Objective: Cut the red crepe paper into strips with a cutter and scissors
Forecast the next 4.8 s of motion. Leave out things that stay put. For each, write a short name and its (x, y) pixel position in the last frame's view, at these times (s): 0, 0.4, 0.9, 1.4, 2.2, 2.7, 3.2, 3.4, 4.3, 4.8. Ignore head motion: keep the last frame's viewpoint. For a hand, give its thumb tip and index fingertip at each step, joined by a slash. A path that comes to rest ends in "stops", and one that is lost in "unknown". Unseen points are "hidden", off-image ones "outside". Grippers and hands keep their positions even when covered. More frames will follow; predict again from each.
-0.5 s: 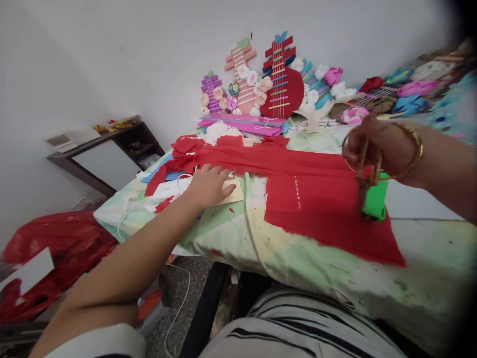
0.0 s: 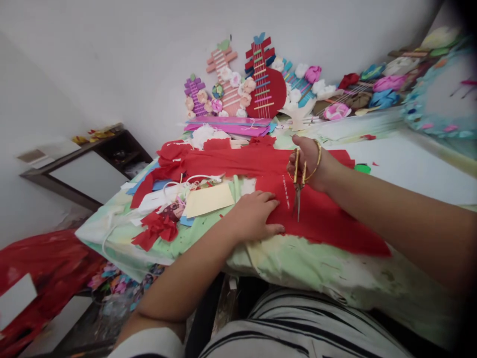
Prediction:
gold-handled scissors: (300, 180) (299, 176) (298, 173) (299, 174) (295, 175) (295, 174) (296, 169) (295, 172) (292, 178) (291, 183)
left hand: (283, 227)/(279, 204) (276, 209)/(274, 206) (275, 207)/(272, 199) (274, 207)/(271, 200) (274, 206)/(271, 199) (275, 207)/(272, 199) stops
right hand: (292, 136)/(294, 152) (294, 133)/(296, 151) (296, 133)/(296, 150) (298, 134)/(295, 151) (288, 138)/(289, 158) (288, 136)/(289, 156) (291, 131)/(291, 151) (293, 132)/(291, 152) (282, 148)/(286, 162) (279, 155)/(283, 166)

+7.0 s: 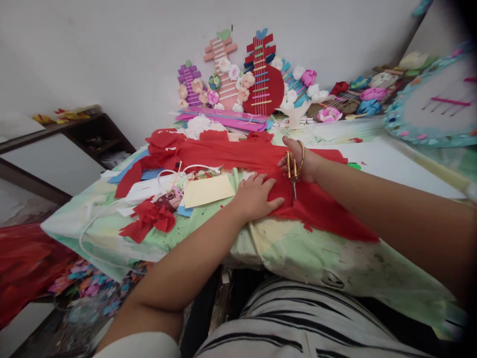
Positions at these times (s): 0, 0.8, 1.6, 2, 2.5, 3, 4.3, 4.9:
gold-handled scissors: (293, 173) (295, 169) (293, 172) (289, 176) (289, 179) (290, 181) (309, 147) (319, 135)
small red crepe paper piece: hidden hidden hidden hidden hidden hidden (277, 182) (272, 157)
left hand: (284, 200)/(274, 183) (280, 209)/(285, 206) (279, 216)/(278, 215) (281, 215)/(279, 215) (283, 214)/(278, 214) (282, 212)/(279, 213) (274, 195)/(273, 196) (265, 148)/(263, 149)

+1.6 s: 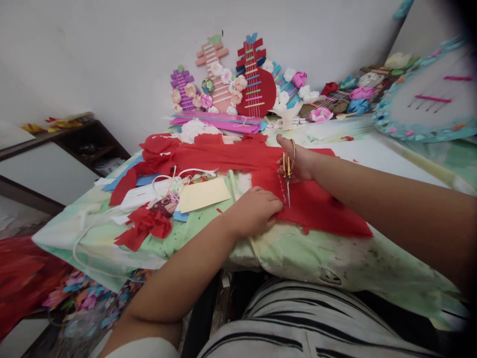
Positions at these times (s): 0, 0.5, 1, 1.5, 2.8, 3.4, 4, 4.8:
gold-handled scissors: (287, 172) (283, 177) (284, 179) (284, 182) (301, 147) (310, 135) (328, 151) (305, 148)
small red crepe paper piece: hidden hidden hidden hidden (271, 183) (266, 158) (262, 149) (259, 150)
left hand: (275, 217)/(274, 216) (277, 215)/(275, 216) (279, 214)/(274, 215) (277, 213)/(275, 213) (269, 196)/(268, 197) (258, 150)/(256, 151) (263, 127)/(263, 128) (259, 128)/(258, 129)

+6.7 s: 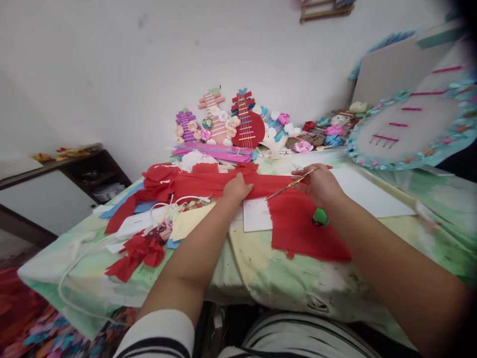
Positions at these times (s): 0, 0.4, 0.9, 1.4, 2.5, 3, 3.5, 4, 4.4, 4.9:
gold-handled scissors: (293, 184) (299, 178) (297, 211) (285, 227) (287, 197) (295, 199) (286, 196) stops
small red crepe paper piece: hidden hidden hidden (263, 214) (258, 197) (257, 195) (260, 189) (257, 202) stops
left hand: (250, 183)/(242, 177) (252, 176)/(249, 173) (253, 190)/(253, 172) (265, 220)/(261, 221) (249, 204)/(249, 208) (248, 195)/(249, 196) (254, 192)/(256, 195) (268, 221)/(272, 224) (267, 218)/(271, 221) (264, 219)/(270, 223)
right hand: (303, 172)/(307, 168) (299, 168)/(306, 159) (324, 230)/(300, 236) (292, 236)/(298, 241) (291, 208)/(298, 196) (302, 207)/(307, 204) (286, 206)/(296, 198) (290, 196)/(296, 194) (296, 193)/(295, 194) (299, 191)/(294, 194)

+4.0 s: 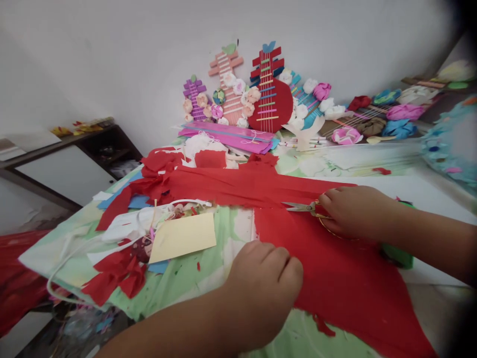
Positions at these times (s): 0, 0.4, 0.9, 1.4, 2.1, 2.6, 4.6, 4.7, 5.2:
gold-handled scissors: (315, 209) (314, 210) (316, 210) (311, 212) (309, 213) (309, 214) (298, 213) stops
left hand: (287, 272)/(292, 274) (285, 270)/(291, 272) (281, 272)/(289, 273) (283, 277)/(289, 276) (282, 268)/(284, 265) (282, 270)/(286, 271) unknown
right hand: (321, 216)/(330, 213) (330, 212)/(328, 212) (336, 210)/(327, 213) (322, 214)/(326, 213) (323, 217)/(321, 215) (328, 215)/(318, 216) (316, 212)/(307, 215) stops

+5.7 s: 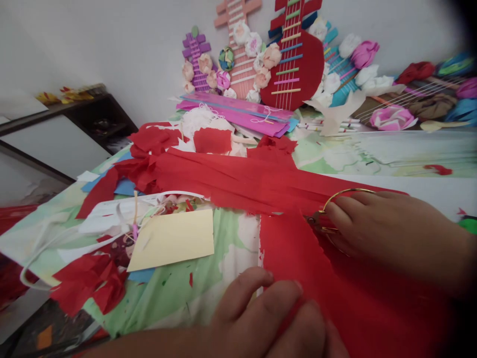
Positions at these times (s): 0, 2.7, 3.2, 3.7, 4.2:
gold-handled scissors: (319, 223) outside (430, 220) (340, 203) (317, 176)
small red crepe paper piece: (291, 252) hidden (255, 147) stops
right hand: (335, 226)/(336, 228) (451, 219)/outside (406, 234)/(449, 247) (329, 211)/(347, 221) (296, 155)/(307, 179)

